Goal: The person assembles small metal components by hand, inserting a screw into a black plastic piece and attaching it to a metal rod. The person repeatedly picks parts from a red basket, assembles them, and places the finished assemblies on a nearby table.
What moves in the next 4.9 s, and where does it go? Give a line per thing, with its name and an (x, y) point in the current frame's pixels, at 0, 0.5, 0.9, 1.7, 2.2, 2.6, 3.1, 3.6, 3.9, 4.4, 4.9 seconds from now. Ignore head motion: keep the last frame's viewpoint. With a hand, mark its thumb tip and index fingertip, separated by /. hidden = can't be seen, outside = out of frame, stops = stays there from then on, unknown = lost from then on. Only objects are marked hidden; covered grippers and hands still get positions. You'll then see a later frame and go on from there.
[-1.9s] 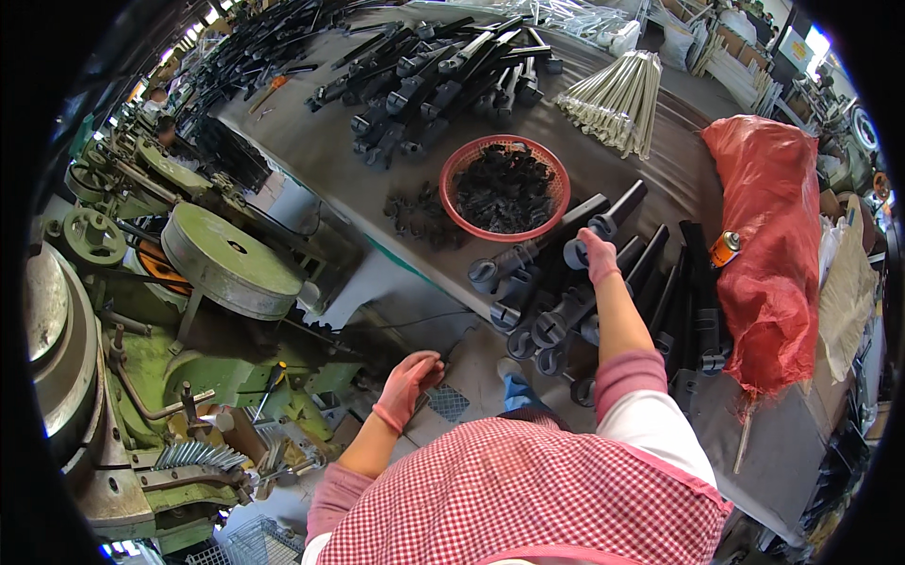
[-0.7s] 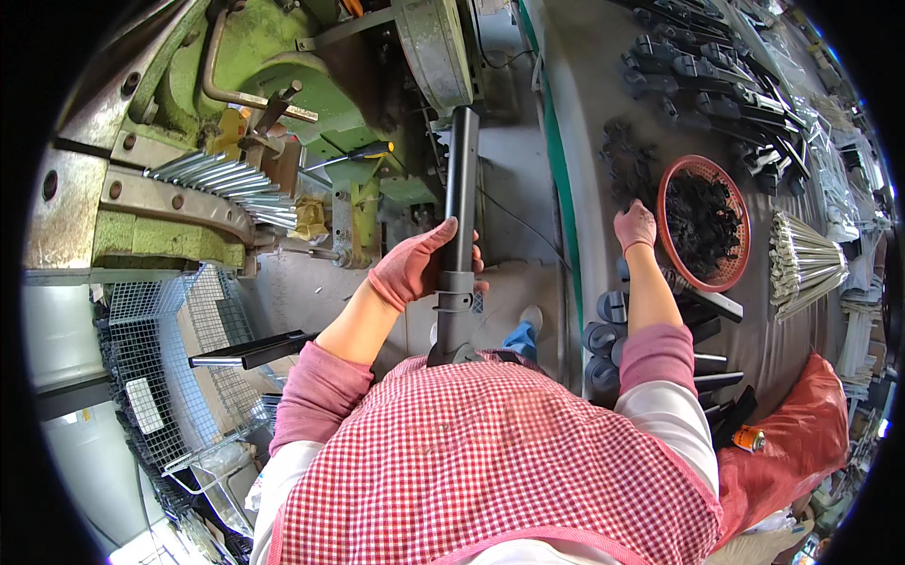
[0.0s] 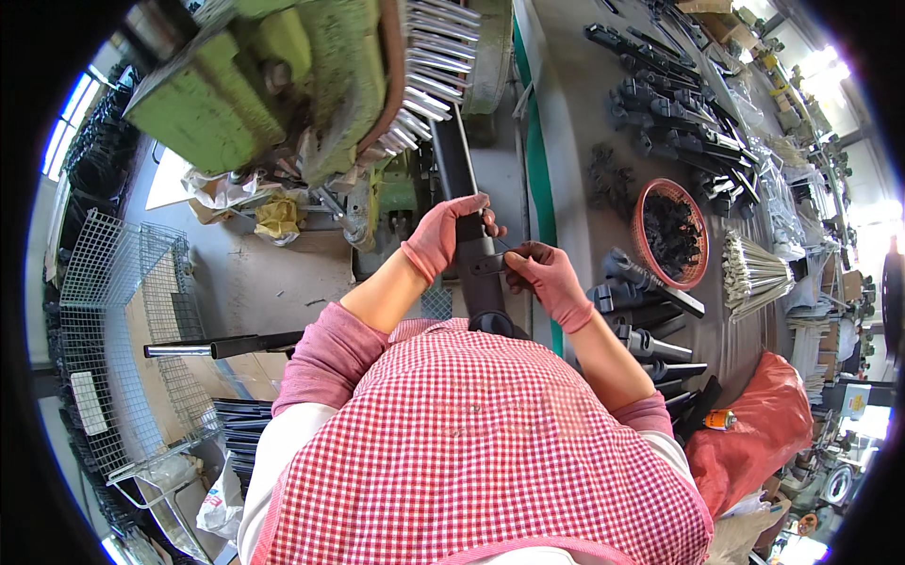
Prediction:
black tube with gray plastic joint: (470, 233) (424, 215) (341, 166) (345, 187) (338, 202) (501, 247) (657, 346) stops
black tube with gray plastic joint: (682, 430) (682, 430) (682, 430) (682, 430) (682, 430) (682, 430) (682, 430) (666, 421) (627, 273) (479, 233) (501, 219)
small black plastic clip: (506, 257) (440, 229) (413, 217) (367, 196) (451, 228) (516, 256) hidden hidden hidden hidden hidden
left hand: (483, 195)/(487, 204) (399, 187)/(415, 189) (301, 143)/(323, 145) (327, 173)/(339, 173) (300, 169)/(309, 170) (287, 236)/(297, 239) (445, 259)/(450, 269) (600, 262)/(598, 265) (652, 266)/(644, 264) (483, 208)/(490, 223) (517, 218)/(520, 227)
right hand: (511, 253)/(506, 259) (413, 257)/(428, 236) (341, 193)/(359, 196) (346, 233)/(365, 203) (331, 235)/(364, 195) (492, 270)/(501, 252) (699, 353)/(712, 362) (645, 444)/(655, 449) (590, 345)/(606, 343) (574, 203)/(586, 209) (576, 220)/(573, 226)

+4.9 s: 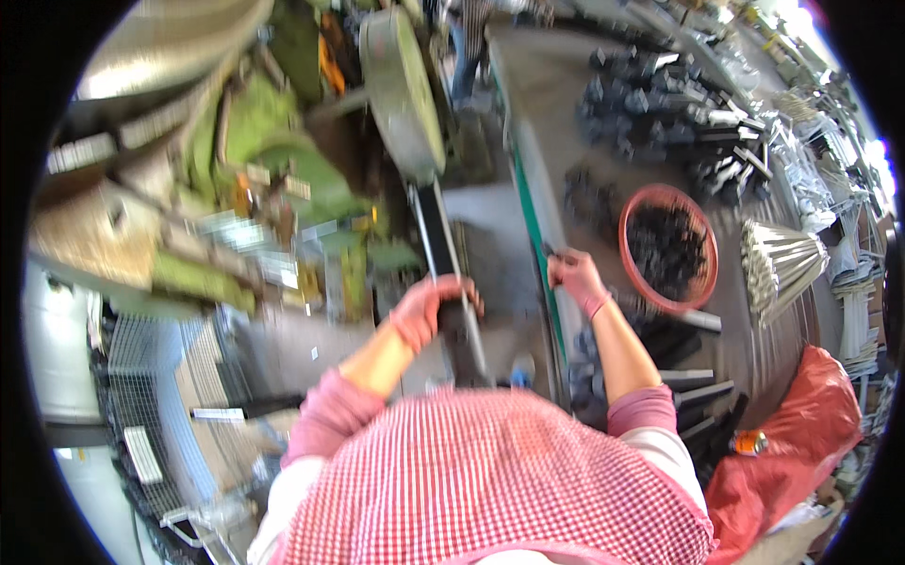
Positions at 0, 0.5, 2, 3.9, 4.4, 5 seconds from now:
black tube with gray plastic joint: (450, 290) (472, 286) (378, 297) (294, 305) (295, 305) (287, 296)
small black plastic clip: (549, 251) (507, 333) (405, 312) hidden hidden (316, 287)
left hand: (464, 286)/(469, 294) (484, 292)/(490, 276) (381, 269)/(379, 269) (271, 285)/(290, 274) (279, 285)/(293, 278) (275, 282)/(285, 283)
right hand: (551, 262)/(549, 269) (525, 337)/(511, 326) (398, 362)/(432, 301) (294, 320)/(303, 294) (294, 320)/(305, 302) (321, 321)/(334, 289)

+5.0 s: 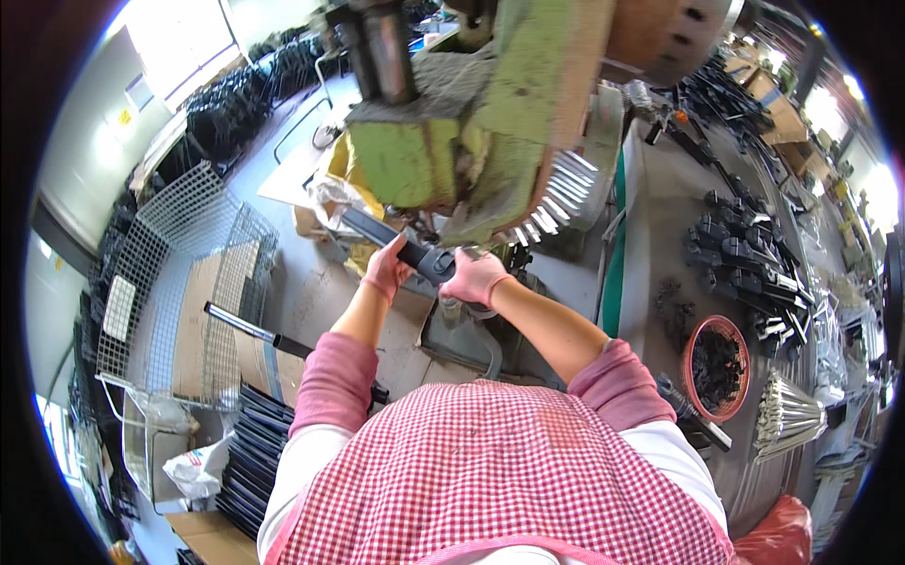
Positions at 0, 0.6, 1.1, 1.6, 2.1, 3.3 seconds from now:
black tube with gray plastic joint: (413, 254) (423, 245) (415, 242) (460, 255) (549, 346) (603, 332)
small black plastic clip: (443, 263) (446, 267) (457, 264) (470, 260) hidden hidden
left hand: (400, 237)/(408, 243) (415, 227)/(425, 229) (404, 222)/(413, 230) (331, 188)/(338, 188) (146, 169)/(148, 175) (267, 287)/(253, 272)
right hand: (442, 293)/(462, 273) (442, 293)/(462, 269) (432, 292)/(458, 270) (450, 288)/(467, 290) (553, 383)/(555, 391) (613, 363)/(603, 372)

